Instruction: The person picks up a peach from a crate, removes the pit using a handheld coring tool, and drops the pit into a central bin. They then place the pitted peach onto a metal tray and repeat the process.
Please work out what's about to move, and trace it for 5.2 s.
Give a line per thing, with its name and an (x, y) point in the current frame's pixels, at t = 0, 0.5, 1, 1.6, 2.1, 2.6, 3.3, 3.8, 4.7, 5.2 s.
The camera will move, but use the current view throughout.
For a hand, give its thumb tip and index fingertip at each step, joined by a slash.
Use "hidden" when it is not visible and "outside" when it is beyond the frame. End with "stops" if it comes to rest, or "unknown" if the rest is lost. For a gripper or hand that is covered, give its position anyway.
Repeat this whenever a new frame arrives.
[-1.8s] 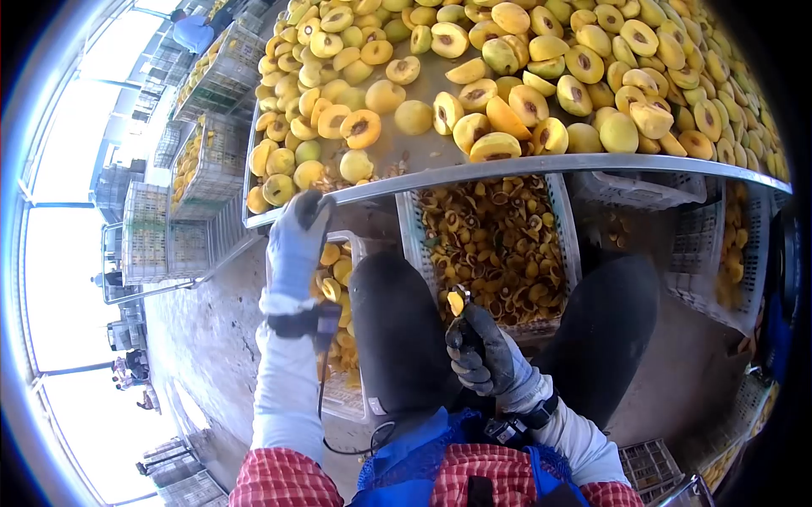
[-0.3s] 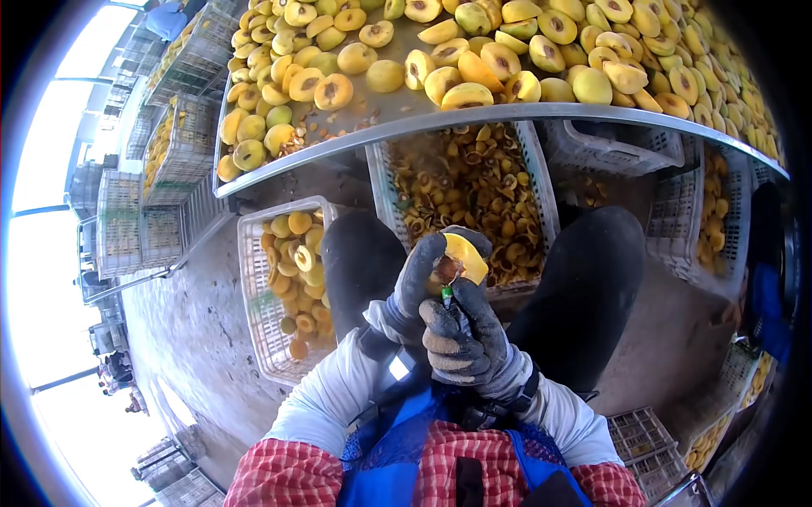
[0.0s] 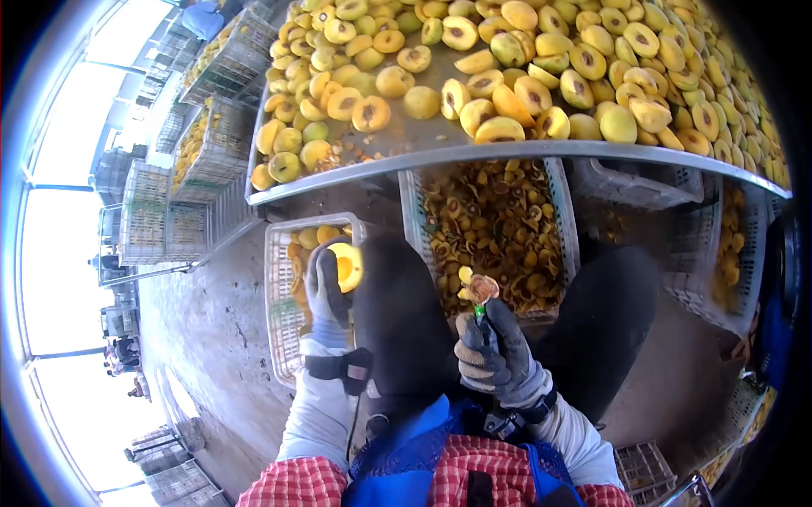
green-handled coring tool: (481, 313) (473, 262) (511, 247) (491, 270) (499, 276) (475, 294) (471, 320) (482, 320) (472, 334) (487, 296)
yellow peach half: (370, 114) (368, 98) (414, 169) (456, 298) (464, 272) (442, 291) (449, 300) (458, 296) (488, 303) (323, 274)
left hand: (348, 261)/(343, 244) (392, 123)/(378, 94) (430, 191)/(399, 141) (452, 291)/(456, 260) (454, 261)/(464, 251) (446, 291)/(448, 275) (444, 297)/(449, 275) (454, 290)/(456, 271) (476, 288)/(493, 280) (332, 265)/(315, 247)
right hand: (497, 299)/(473, 336) (478, 263)/(459, 294) (488, 274)/(494, 260) (482, 294)/(463, 288) (490, 288)/(490, 281) (465, 303)/(473, 295) (462, 335)/(469, 328) (479, 333)/(477, 321) (490, 329)/(460, 353) (500, 291)/(474, 323)

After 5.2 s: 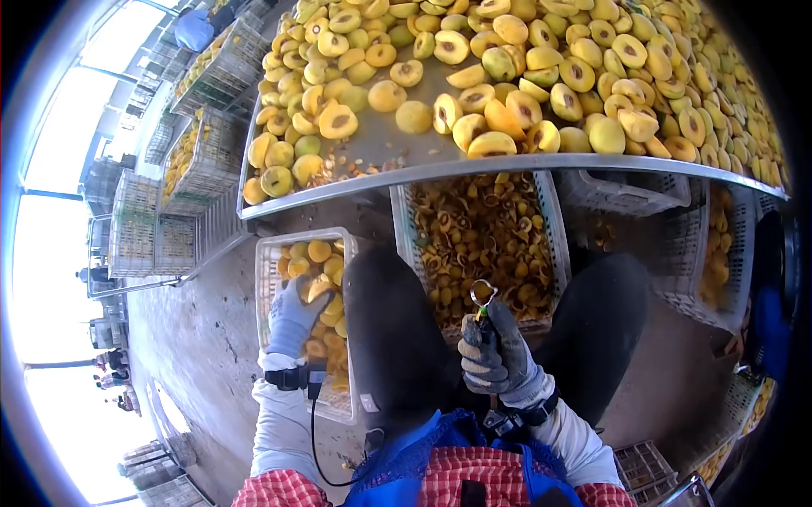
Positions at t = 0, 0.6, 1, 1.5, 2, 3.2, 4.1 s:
green-handled coring tool: (483, 308) (495, 262) (483, 280) (477, 312) (472, 334) (489, 282) (467, 304)
yellow peach half: (337, 122) (389, 128) (462, 258) (466, 292) (471, 301) hidden hidden
yellow peach half: hidden (329, 115) (329, 115) (329, 115) (329, 115) (329, 113) (453, 283)
left hand: (326, 280)/(310, 262) (396, 132)/(381, 116) (456, 244)/(461, 235) (469, 283)/(471, 269) (462, 288)/(475, 291) (338, 109)/(310, 105) (450, 263)/(456, 253)
right hand: (496, 302)/(472, 334) (497, 268)/(478, 291) (474, 294)/(476, 288) (483, 316)/(464, 342) (485, 319)/(469, 357) (500, 284)/(476, 309) (461, 316)/(463, 312)

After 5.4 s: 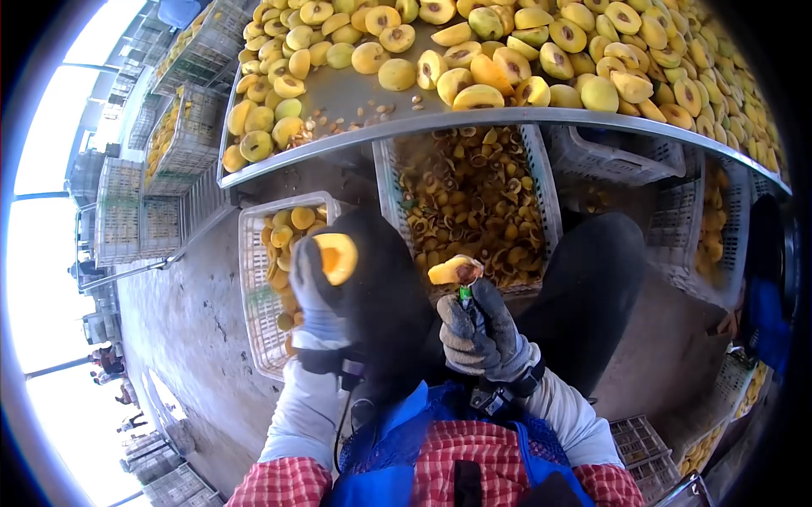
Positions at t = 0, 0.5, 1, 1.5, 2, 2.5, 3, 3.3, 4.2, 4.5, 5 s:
green-handled coring tool: (466, 294) (464, 240) (475, 235) (521, 201) (493, 248) (484, 278) (462, 257) (484, 228) (472, 260) (475, 277) (474, 286)
yellow peach half: (478, 99) (495, 85) (439, 66) (474, 145) (474, 227) (486, 245) (290, 217) hidden hidden hidden hidden
yellow peach half: hidden hidden (390, 93) (390, 93) (390, 93) (390, 93) (390, 93) (401, 88) (457, 231) (459, 249) (457, 259)
left hand: (328, 246)/(325, 234) (503, 95)/(500, 53) (444, 75)/(423, 36) (487, 130)/(471, 104) (472, 207)/(473, 188) (462, 216)/(486, 214) (302, 199)/(286, 186) (407, 95)/(392, 75) (449, 217)/(447, 199) (451, 233)/(454, 217) (453, 244)/(458, 231)
right hand: (479, 277)/(464, 326) (477, 240)/(457, 275) (480, 239)/(462, 266) (525, 205)/(501, 220) (489, 261)/(487, 252) (506, 263)/(482, 307) (479, 254)/(459, 292) (490, 238)/(468, 263) (469, 277)/(469, 251) (469, 296)/(463, 267) (466, 303)/(461, 286)

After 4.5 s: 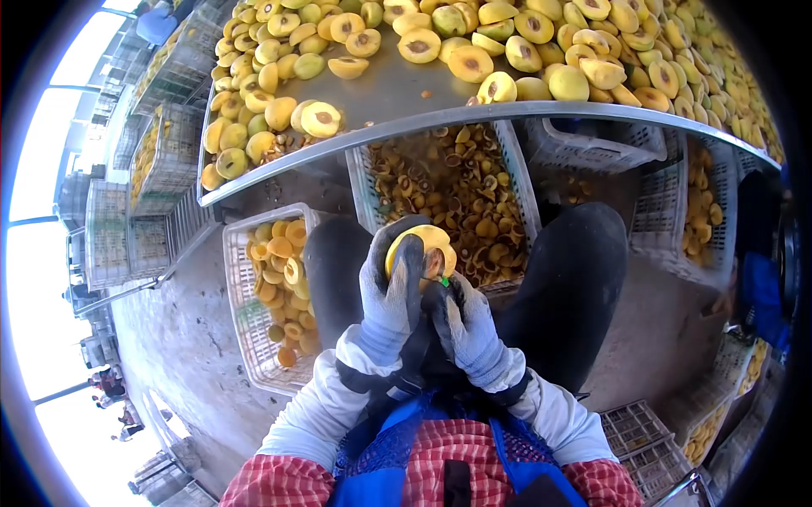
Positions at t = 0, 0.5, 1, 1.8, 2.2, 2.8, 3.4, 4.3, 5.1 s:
green-handled coring tool: (444, 281) (443, 290) (446, 286) (455, 284) (454, 286) (442, 287) (440, 274) (498, 253) (480, 235)
yellow peach half: (422, 255) (423, 265) (425, 261) (434, 262) (435, 264) (442, 266) (253, 297) hidden hidden
left hand: (413, 240)/(417, 223) (416, 250)/(423, 237) (423, 250)/(425, 235) (432, 253)/(430, 235) (434, 254)/(431, 235) (438, 251)/(450, 244) (258, 292)/(253, 285) (301, 304)/(287, 299) (414, 241)/(421, 237)
right hand: (438, 300)/(432, 272) (435, 308)/(431, 291) (438, 299)/(434, 286) (442, 298)/(434, 290) (446, 307)/(437, 294) (445, 298)/(427, 328) (458, 269)/(432, 299) (477, 257)/(478, 263) (476, 262)/(482, 255)

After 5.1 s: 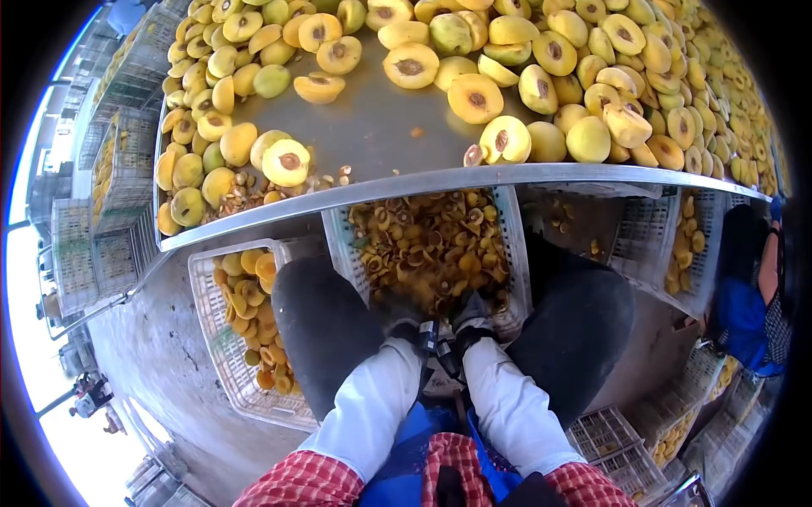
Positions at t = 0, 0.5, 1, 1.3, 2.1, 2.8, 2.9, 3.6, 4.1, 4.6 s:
green-handled coring tool: (465, 283) (453, 270) (397, 354) (403, 315) (434, 356) (432, 401) (436, 406) (426, 322) (430, 321) (470, 341)
yellow peach half: (287, 162) (287, 162) (291, 157) (312, 136) (409, 321) (438, 344) (428, 345) hidden hidden hidden
yellow peach half: (239, 143) (239, 143) (239, 143) (239, 143) (239, 143) (239, 143) (239, 143) (244, 130) (403, 299) (404, 345)
left hand: (394, 283)/(400, 274) (358, 244)/(370, 241) (299, 168)/(273, 129) (334, 143)/(315, 108) (393, 328)/(401, 304) (413, 351)/(435, 343) (405, 350)/(431, 345) (260, 142)/(228, 117) (381, 325)/(396, 250) (414, 347)/(414, 317)
right hand: (454, 288)/(460, 280) (461, 244)/(457, 251) (388, 372)/(379, 352) (401, 325)/(394, 308) (431, 376)/(437, 356) (453, 377)/(430, 426) (453, 385)/(440, 434) (418, 339)/(413, 315) (420, 337)/(423, 328) (448, 360)/(456, 341)

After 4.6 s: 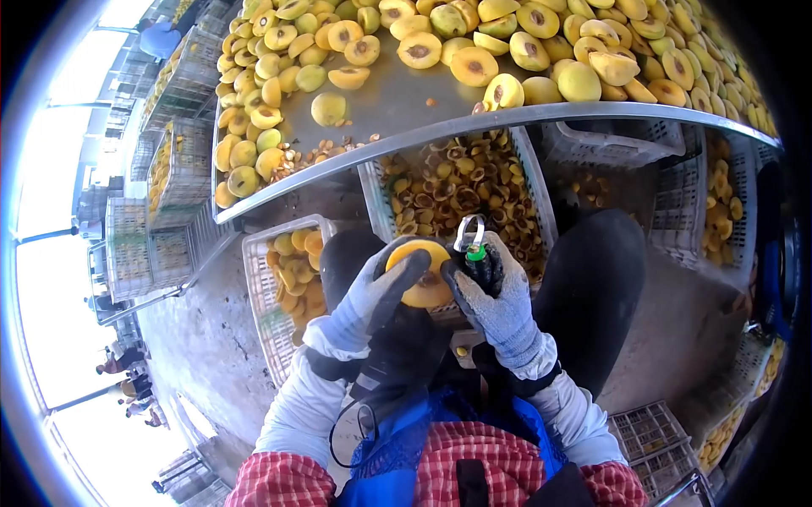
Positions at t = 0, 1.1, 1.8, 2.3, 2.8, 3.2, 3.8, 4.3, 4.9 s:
green-handled coring tool: (475, 251) (445, 285) (454, 298) (445, 311) (448, 308) (453, 308) (451, 304) (455, 269) (449, 256)
yellow peach half: (421, 273) (440, 269) (451, 280) (436, 284) (448, 280) (456, 278) (297, 298) hidden hidden
greenish-yellow peach half: (329, 109) (329, 109) (329, 109) (329, 109) (329, 109) (329, 109) (329, 109) (330, 102) (428, 244)
left hand: (420, 255)/(426, 236) (406, 252)/(430, 238) (446, 274)/(446, 258) (450, 276)/(447, 248) (456, 271)/(458, 253) (460, 265)/(473, 255) (286, 298)/(287, 284) (339, 110)/(315, 87) (399, 224)/(428, 213)
right hand: (454, 270)/(461, 252) (447, 299)/(442, 291) (463, 305)/(443, 330) (461, 295)/(441, 346) (465, 292)/(450, 340) (464, 288)/(458, 333) (468, 297)/(439, 330) (441, 292)/(439, 263) (444, 271)/(448, 266)

